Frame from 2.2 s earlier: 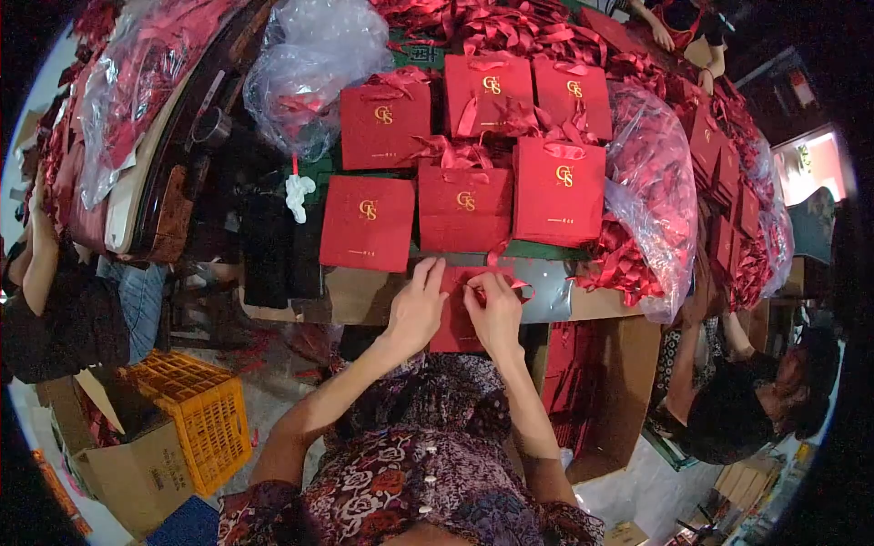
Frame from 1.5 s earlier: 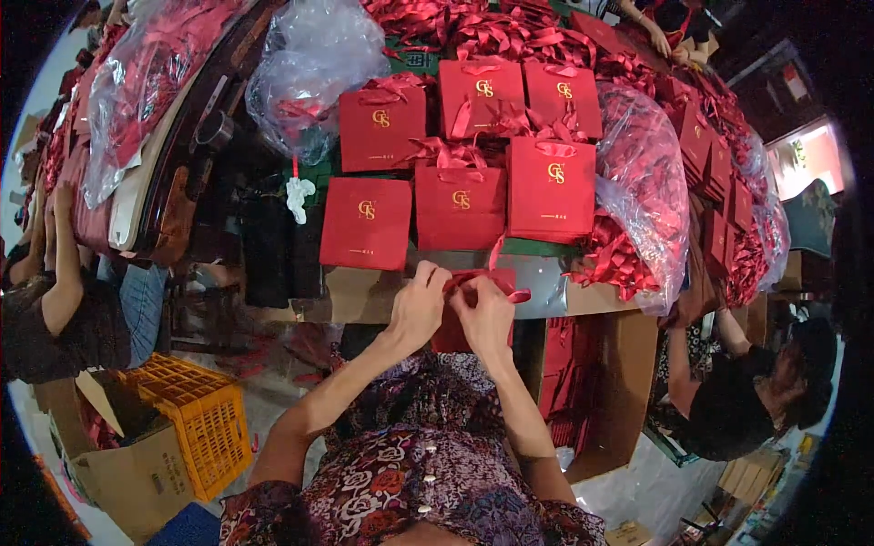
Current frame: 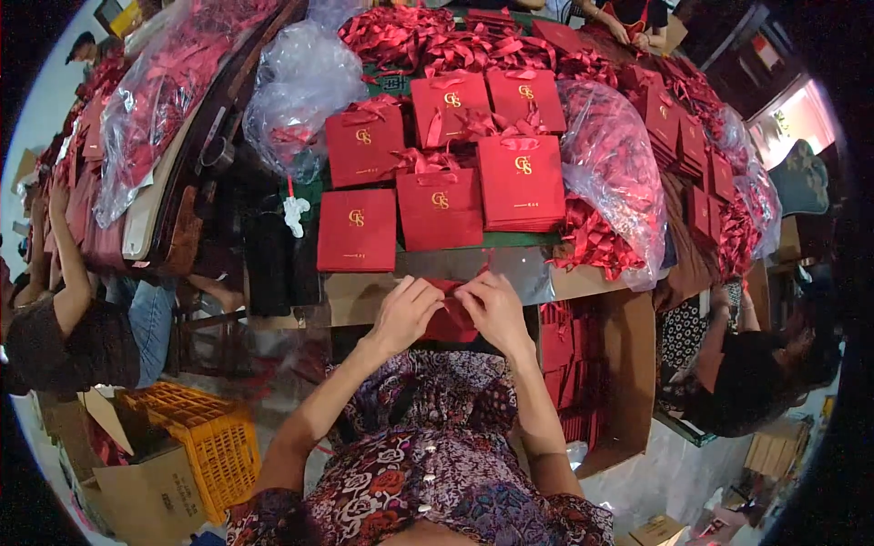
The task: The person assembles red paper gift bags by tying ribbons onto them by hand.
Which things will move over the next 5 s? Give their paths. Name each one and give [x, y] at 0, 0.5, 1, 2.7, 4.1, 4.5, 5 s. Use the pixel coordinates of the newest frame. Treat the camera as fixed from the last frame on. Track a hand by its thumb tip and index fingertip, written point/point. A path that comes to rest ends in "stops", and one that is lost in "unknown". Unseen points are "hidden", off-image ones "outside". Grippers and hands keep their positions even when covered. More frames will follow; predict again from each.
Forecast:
red paper gift bag with gold logo: [451, 311] [451, 315] [453, 322] [452, 324] [459, 338] [444, 337] [433, 314]
red satin ribbon: [464, 284] [441, 286] [450, 282] [454, 278] [467, 305] [476, 271] [444, 274]
left hand: [439, 305]/[438, 298] [438, 308]/[440, 300] [444, 305]/[438, 297] [449, 280]/[448, 280] [449, 328]/[438, 306] [434, 332]/[423, 287] [432, 308]/[421, 281]
right hand: [463, 294]/[462, 291] [449, 292]/[447, 291] [458, 260]/[454, 265] [459, 277]/[459, 276] [485, 277]/[489, 279] [497, 240]/[499, 244] [447, 280]/[460, 261]

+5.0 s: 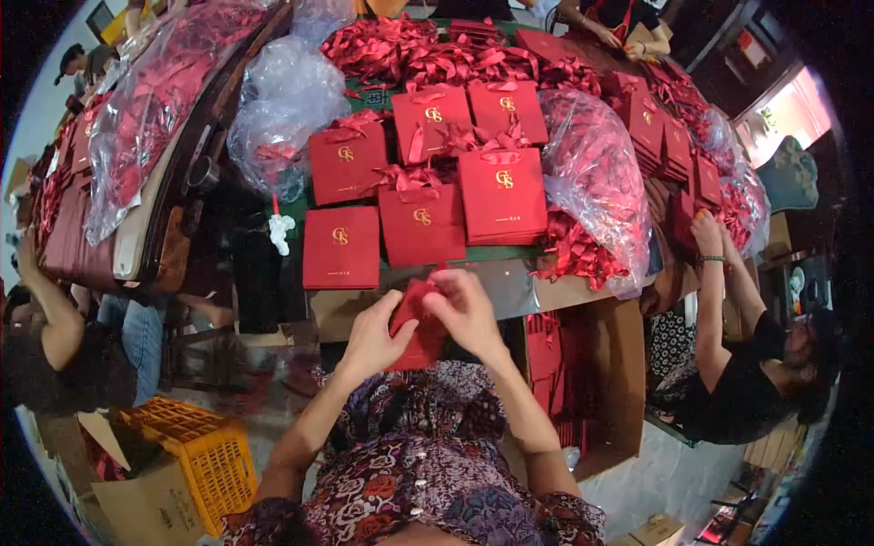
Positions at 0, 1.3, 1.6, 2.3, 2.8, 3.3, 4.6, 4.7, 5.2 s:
red paper gift bag with gold logo: [418, 329] [438, 319] [438, 324] [435, 323] [434, 324] [434, 326] [429, 311] [433, 311] [439, 299]
red satin ribbon: [427, 289] [415, 263] [417, 264] [416, 279] [413, 280] [410, 281] [401, 260] [401, 258] [416, 256]
red satin ribbon: hidden [544, 268] [521, 280] [502, 290] [500, 292] [451, 314] [457, 299] [458, 289] [457, 299]
left hand: [416, 323]/[405, 296] [437, 305]/[439, 280] [440, 307]/[443, 284] [431, 309]/[438, 292] [429, 309]/[434, 299] [428, 318]/[430, 307] [436, 284]/[429, 275] [436, 279]/[432, 269] [444, 330]/[438, 312]
right hand: [430, 295]/[442, 276] [526, 282]/[530, 282] [473, 313]/[479, 308] [448, 305]/[455, 305] [443, 305]/[452, 300] [449, 303]/[454, 302] [461, 309]/[469, 303] [459, 299]/[464, 298] [472, 267]/[473, 269]

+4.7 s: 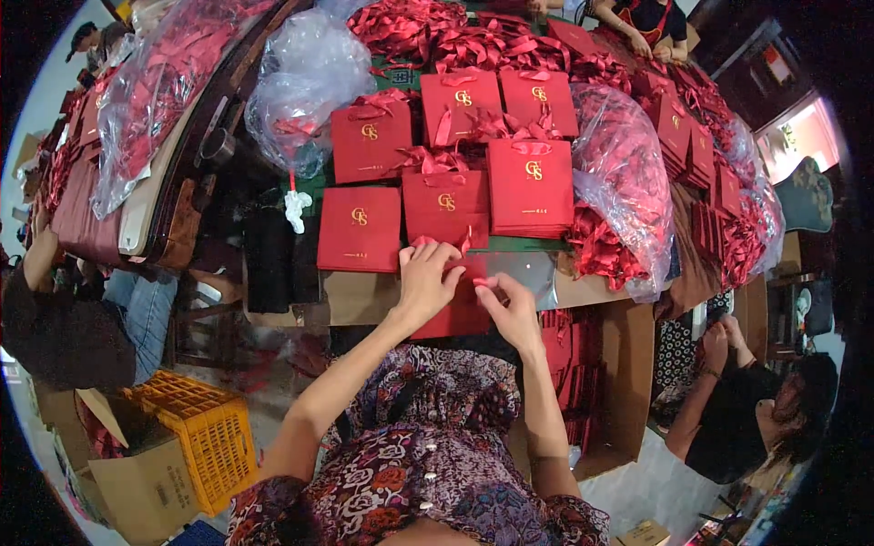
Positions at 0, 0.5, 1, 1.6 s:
left hand: [459, 267]/[456, 256] [462, 320]/[458, 302] [442, 301]/[443, 299] [437, 283]/[437, 271]
right hand: [481, 290]/[485, 290] [496, 258]/[496, 260] [449, 311]/[456, 286] [457, 298]/[461, 290]

